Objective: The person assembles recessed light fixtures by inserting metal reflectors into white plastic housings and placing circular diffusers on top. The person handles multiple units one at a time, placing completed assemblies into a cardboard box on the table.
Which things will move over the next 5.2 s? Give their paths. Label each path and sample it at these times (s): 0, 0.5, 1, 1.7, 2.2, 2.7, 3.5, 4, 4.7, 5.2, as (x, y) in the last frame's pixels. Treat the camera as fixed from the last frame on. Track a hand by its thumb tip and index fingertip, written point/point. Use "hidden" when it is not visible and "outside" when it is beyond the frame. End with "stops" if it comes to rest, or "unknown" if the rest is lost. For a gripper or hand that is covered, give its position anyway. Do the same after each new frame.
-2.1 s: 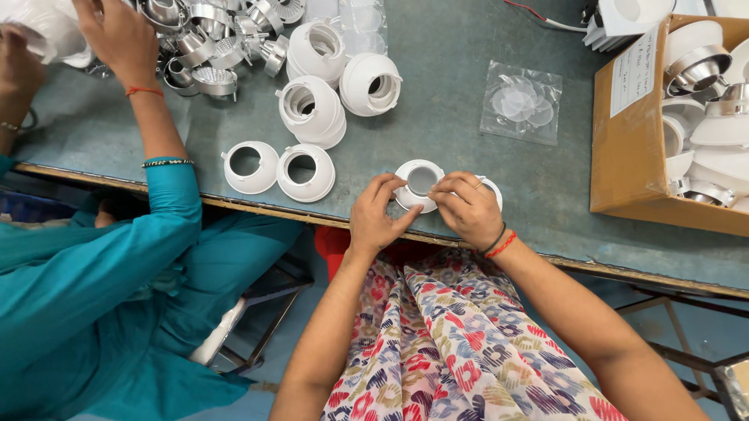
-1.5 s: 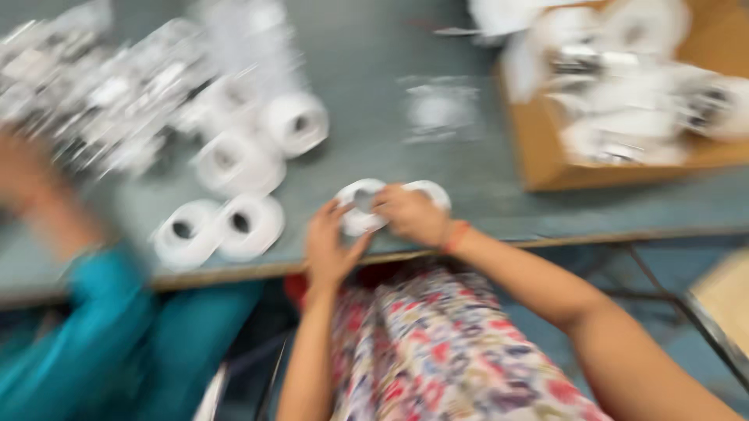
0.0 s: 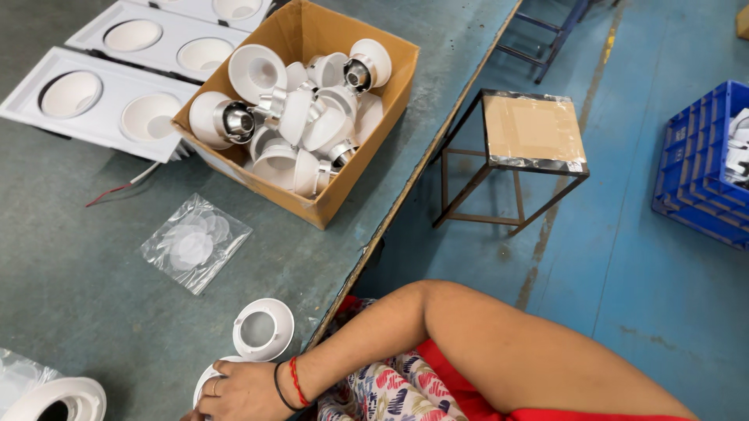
white plastic housing: (218, 384) (226, 395) (218, 371) (187, 405) stops
white plastic housing: (263, 329) (263, 329) (254, 318) (261, 306) (261, 304) (264, 299) (246, 334) stops
shiny metal reflector: hidden hidden hidden hidden hidden hidden (216, 403) (269, 370) (271, 296) (306, 273)
shiny metal reflector: hidden hidden hidden hidden hidden hidden outside outside (276, 390) (230, 379)
left hand: (238, 384)/(195, 392) (243, 379)/(201, 388) (253, 362)/(212, 370) outside outside outside (227, 413)/outside outside (290, 375)/(271, 378) (238, 359)/(224, 356)
right hand: outside/(216, 413) (242, 388)/(220, 367) (261, 348)/(248, 321) (281, 312)/(255, 290) (282, 313)/(255, 290) (281, 312)/(256, 290) outside/(210, 392) (291, 402)/(238, 352) (284, 319)/(258, 271) (305, 300)/(304, 259)

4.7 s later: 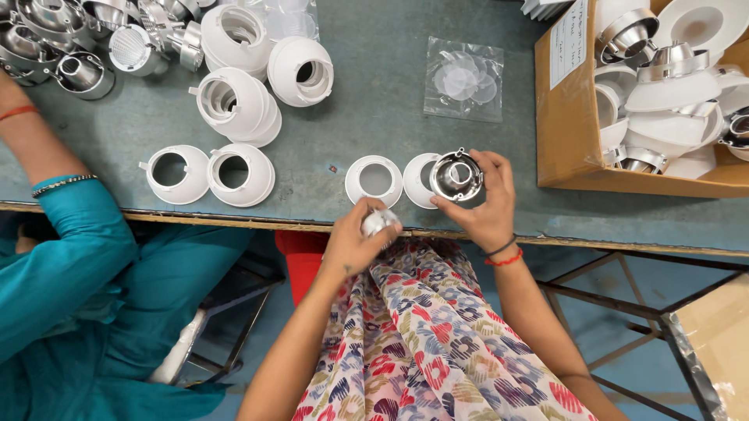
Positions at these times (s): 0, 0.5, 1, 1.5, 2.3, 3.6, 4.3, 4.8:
shiny metal reflector: (455, 177) (484, 194) (463, 212) (460, 178) (437, 166) stops
shiny metal reflector: (379, 225) (371, 182) (382, 211) (392, 237) (379, 231) (379, 232) stops
left hand: (398, 229)/(383, 214) (389, 180)/(384, 167) (420, 208)/(406, 163) (416, 235)/(402, 218) (396, 215)/(390, 218) (395, 217)/(387, 221) (395, 219)/(387, 224) (387, 220)/(379, 222)
right hand: (436, 198)/(472, 153) (456, 205)/(496, 184) (441, 222)/(472, 200) (436, 191)/(466, 161) (410, 180)/(438, 150) (545, 137)/(505, 80) (393, 122)/(398, 78) (361, 130)/(384, 98)

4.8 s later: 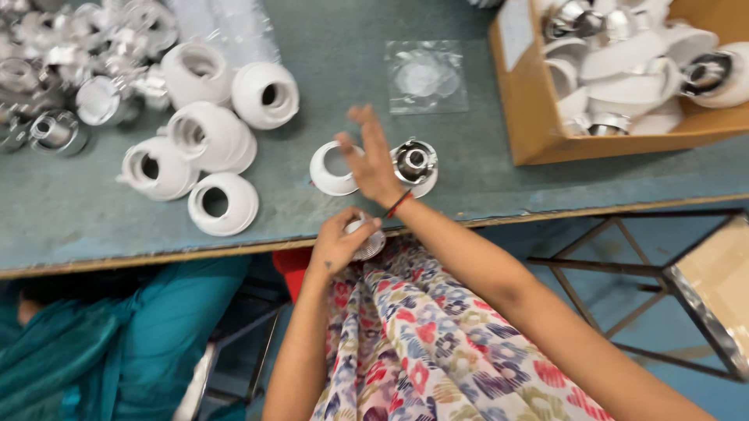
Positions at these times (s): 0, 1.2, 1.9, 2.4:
white plastic housing: (335, 167) (335, 167) (335, 167) (313, 174)
shiny metal reflector: (365, 239) (370, 229) (439, 171) (417, 170)
left hand: (377, 223)/(369, 227) (328, 218)/(356, 215) (339, 193)/(289, 158) (330, 184)/(293, 144)
right hand: (334, 139)/(352, 105) (376, 287)/(363, 226) (427, 173)/(446, 148) (392, 188)/(417, 151)

